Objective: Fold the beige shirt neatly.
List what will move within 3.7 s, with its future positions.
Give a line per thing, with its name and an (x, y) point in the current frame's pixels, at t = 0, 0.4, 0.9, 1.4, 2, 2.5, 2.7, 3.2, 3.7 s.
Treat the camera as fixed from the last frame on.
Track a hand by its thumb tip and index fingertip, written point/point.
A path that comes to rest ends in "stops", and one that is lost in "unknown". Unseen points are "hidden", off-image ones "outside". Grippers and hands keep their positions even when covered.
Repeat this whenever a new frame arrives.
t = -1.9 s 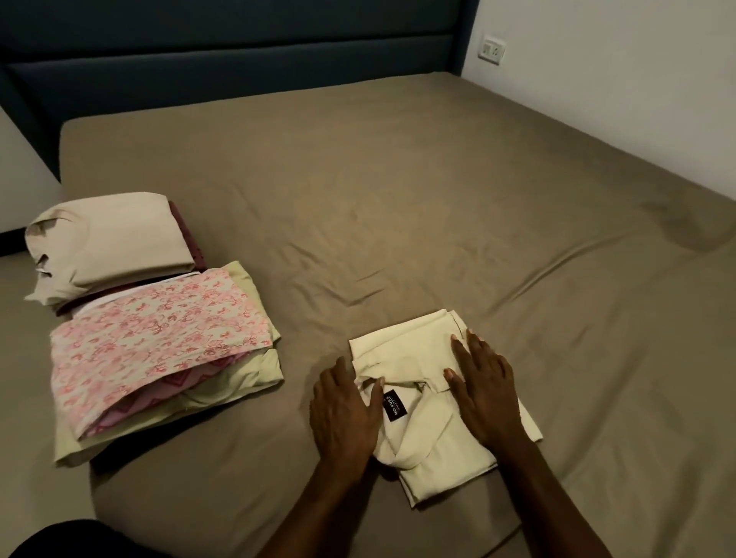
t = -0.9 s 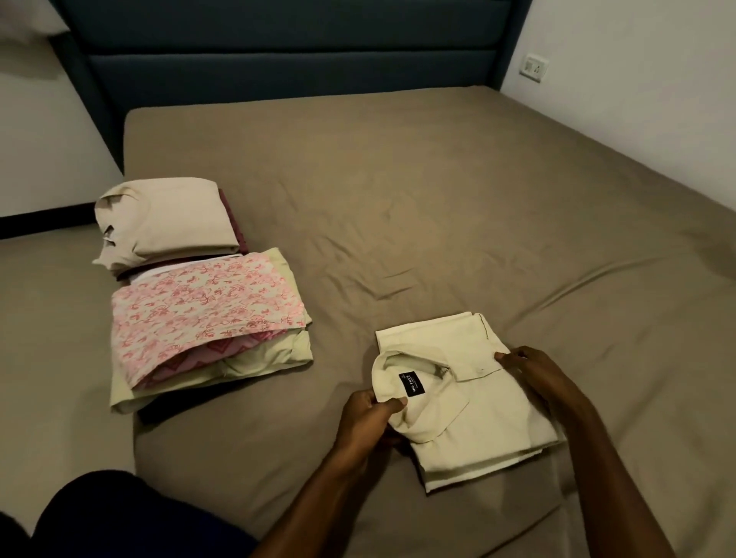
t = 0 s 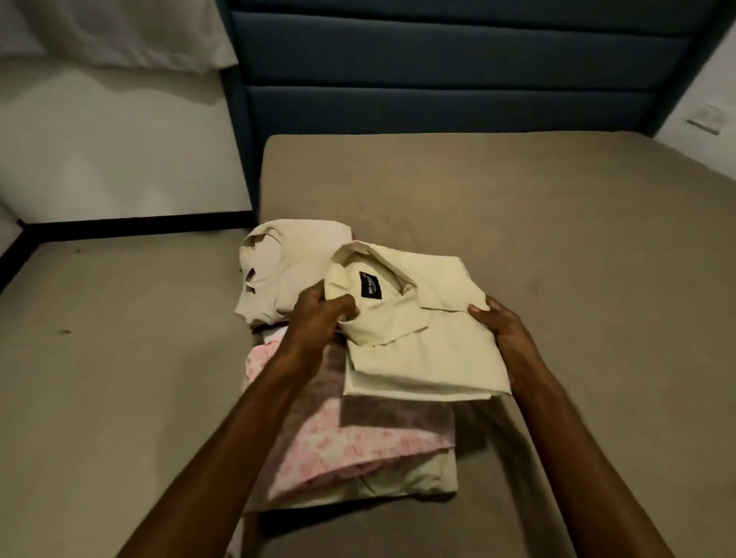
beige collared shirt: (414, 326) (306, 253) (299, 261) (303, 267) (303, 267) (303, 267) (303, 267) (305, 264) (300, 257)
stack of folded cream and maroon tops: (293, 267) (293, 267) (293, 267) (293, 267) (293, 267) (293, 267) (298, 296) (296, 289) (286, 280)
left hand: (356, 311)/(360, 298) (252, 251)/(256, 241) (250, 266)/(237, 254) (298, 255)/(288, 243) (245, 221)/(236, 211) (220, 264)/(257, 275) (224, 262)/(256, 273) (233, 251)/(254, 258) (232, 233)/(272, 257)
right hand: (467, 312)/(461, 300) (351, 245)/(350, 240) (346, 244)/(359, 241) (316, 255)/(329, 236) (353, 240)/(368, 238) (373, 229)/(371, 274) (353, 232)/(345, 261) (344, 237)/(334, 262) (335, 241)/(328, 255)

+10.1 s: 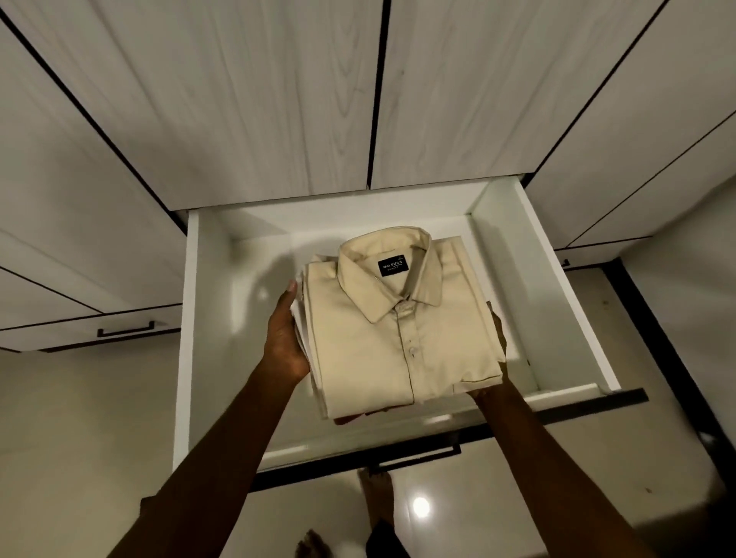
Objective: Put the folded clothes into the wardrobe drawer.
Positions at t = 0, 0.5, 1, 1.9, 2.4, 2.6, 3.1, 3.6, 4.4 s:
white drawer with black handle: (408, 426) (408, 426) (408, 426) (408, 426) (408, 426) (408, 426) (404, 452) (404, 445) (367, 285)

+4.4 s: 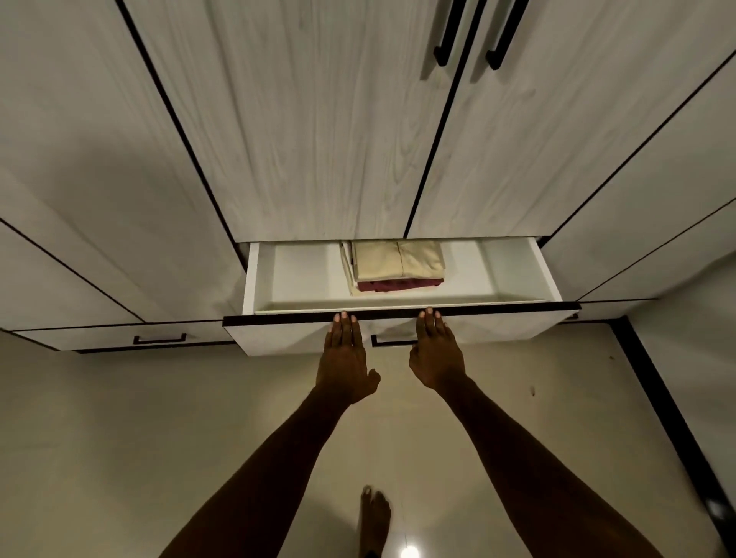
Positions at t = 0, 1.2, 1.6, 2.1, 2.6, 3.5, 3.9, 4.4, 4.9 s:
white drawer with black handle: (398, 322) (392, 259) (396, 265) (396, 265) (396, 265) hidden hidden hidden hidden
left hand: (380, 367)/(349, 316) (376, 280)/(348, 244) (387, 244)/(386, 230) (450, 283)/(459, 268) (657, 482)/(687, 465) outside outside outside outside
right hand: (413, 344)/(424, 311) (393, 281)/(408, 243) (413, 259)/(432, 235) (501, 320)/(543, 300) outside outside outside outside outside

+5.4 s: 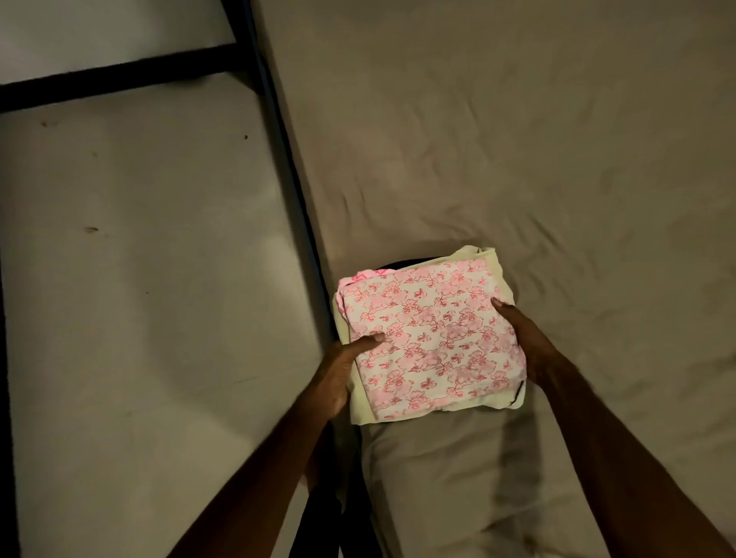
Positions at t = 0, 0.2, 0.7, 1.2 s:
clothes stack with pink floral top: (431, 337) (426, 342) (422, 347) (414, 330)
left hand: (387, 342)/(383, 335) (375, 346)/(374, 337) (373, 357)/(373, 342) (335, 342)/(345, 328)
right hand: (493, 300)/(476, 307) (490, 313)/(475, 315) (493, 333)/(470, 332) (505, 309)/(471, 307)

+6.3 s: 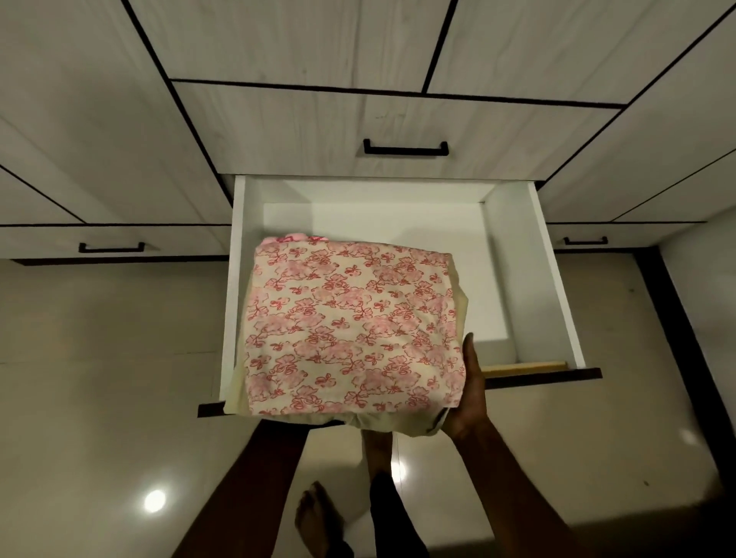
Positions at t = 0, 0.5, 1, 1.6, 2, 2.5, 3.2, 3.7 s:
clothes stack with pink floral top: hidden hidden (391, 296) (401, 284) (392, 284) stops

